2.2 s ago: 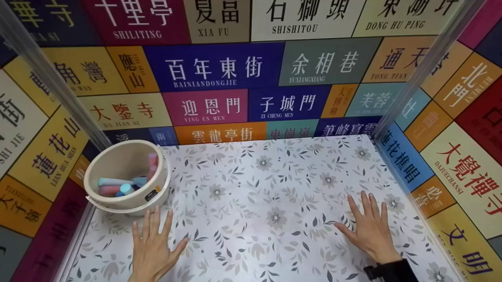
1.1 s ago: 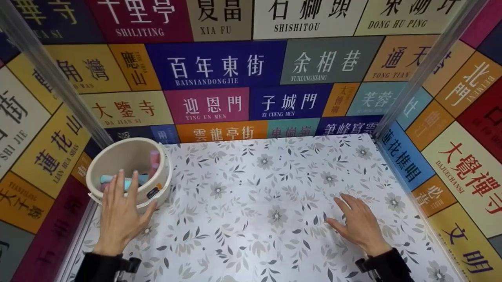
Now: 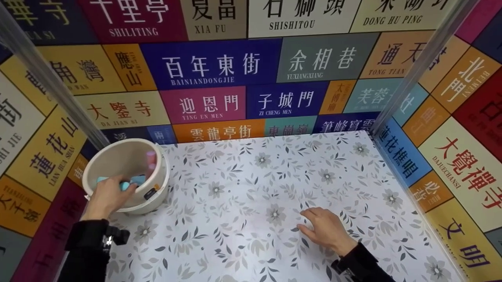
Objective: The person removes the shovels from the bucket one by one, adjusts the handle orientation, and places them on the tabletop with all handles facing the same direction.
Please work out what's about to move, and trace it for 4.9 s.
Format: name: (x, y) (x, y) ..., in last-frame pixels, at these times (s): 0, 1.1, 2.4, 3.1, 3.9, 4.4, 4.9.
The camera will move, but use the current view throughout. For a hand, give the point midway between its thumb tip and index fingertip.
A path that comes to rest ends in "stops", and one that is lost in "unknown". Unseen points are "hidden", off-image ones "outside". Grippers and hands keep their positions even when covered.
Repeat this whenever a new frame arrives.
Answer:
light blue toy shovel: (128, 185) (126, 182) (122, 172) (178, 173) (247, 198) (241, 205) (248, 199)
left hand: (139, 180) (134, 179) (113, 158) (178, 172) (248, 197) (253, 199) (249, 191)
right hand: (304, 215) (307, 214) (318, 204) (308, 193) (258, 192) (249, 199) (254, 196)

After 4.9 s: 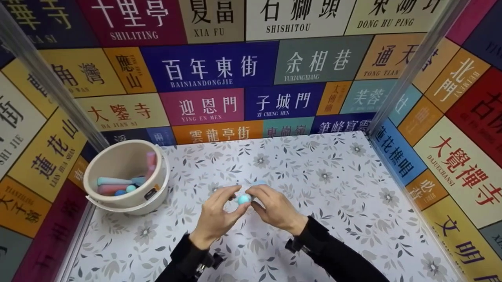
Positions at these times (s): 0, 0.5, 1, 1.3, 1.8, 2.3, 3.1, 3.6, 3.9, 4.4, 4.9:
light blue toy shovel: (247, 197) (262, 192) (252, 211) (250, 211) (242, 202) (234, 194) (243, 196) (245, 199) (246, 200) (258, 193) (313, 180)
left hand: (248, 189) (236, 183) (250, 195) (250, 197) (238, 183) (224, 178) (236, 186) (238, 189) (238, 190) (236, 190) (205, 210)
right hand: (252, 194) (265, 199) (256, 219) (254, 222) (262, 204) (268, 190) (255, 199) (255, 203) (256, 203) (269, 195) (320, 184)

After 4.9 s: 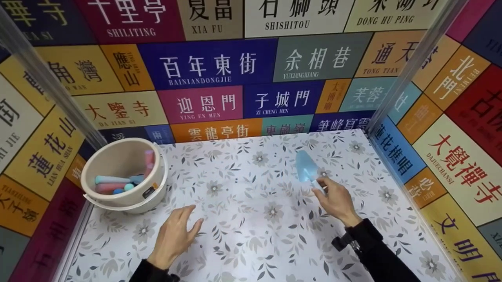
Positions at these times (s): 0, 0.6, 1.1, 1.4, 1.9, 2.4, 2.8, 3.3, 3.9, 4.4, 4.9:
light blue toy shovel: (312, 178) (348, 182) (350, 192) stops
left hand: (204, 209) (184, 223) (179, 228) (179, 228) (180, 228) (181, 228) (182, 224) (190, 221) (202, 219) (181, 194) (142, 166)
right hand: (319, 182) (353, 185) (356, 196) (355, 198) (356, 197) (356, 198) (354, 187) (331, 191) (317, 205) stops

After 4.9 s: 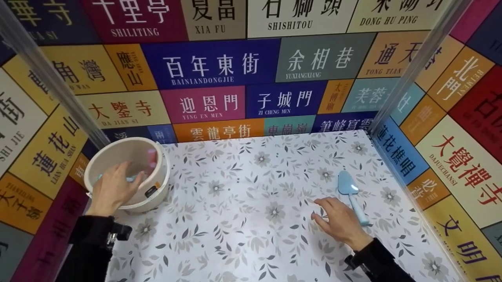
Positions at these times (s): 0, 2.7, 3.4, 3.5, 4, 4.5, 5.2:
green toy shovel with yellow handle: hidden hidden (123, 183) (122, 183) (111, 179) (119, 176) (147, 175)
right hand: (319, 204) (320, 206) (321, 206) (320, 207) (321, 207) (305, 211) (288, 217)

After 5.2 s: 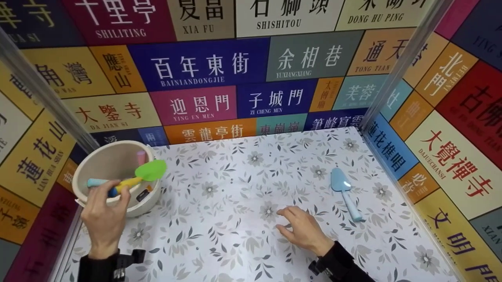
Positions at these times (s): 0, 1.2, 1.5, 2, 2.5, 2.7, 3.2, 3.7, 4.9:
green toy shovel with yellow handle: (137, 179) (229, 186) (247, 195) (259, 206) (260, 207) (262, 205) (286, 198) (313, 196) (318, 191)
left hand: (126, 180) (235, 196) (255, 208) (270, 223) (274, 225) (275, 224) (237, 209) (206, 215) (197, 225)
right hand: (283, 216) (265, 200) (261, 196) (261, 198) (263, 199) (266, 196) (288, 192) (316, 194) (322, 190)

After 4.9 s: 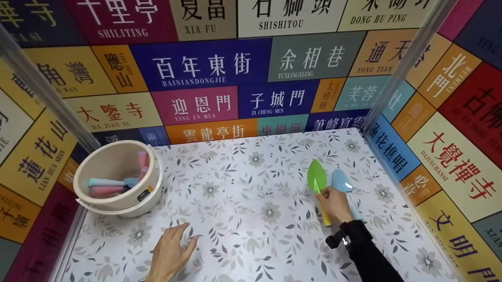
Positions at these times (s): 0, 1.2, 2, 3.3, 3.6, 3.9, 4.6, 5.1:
left hand: (198, 226) (199, 231) (199, 232) (219, 227) (221, 225) (218, 223) (162, 177) (129, 174)
right hand: (323, 191) (324, 197) (324, 198) (311, 200) (303, 210) (301, 214) stops

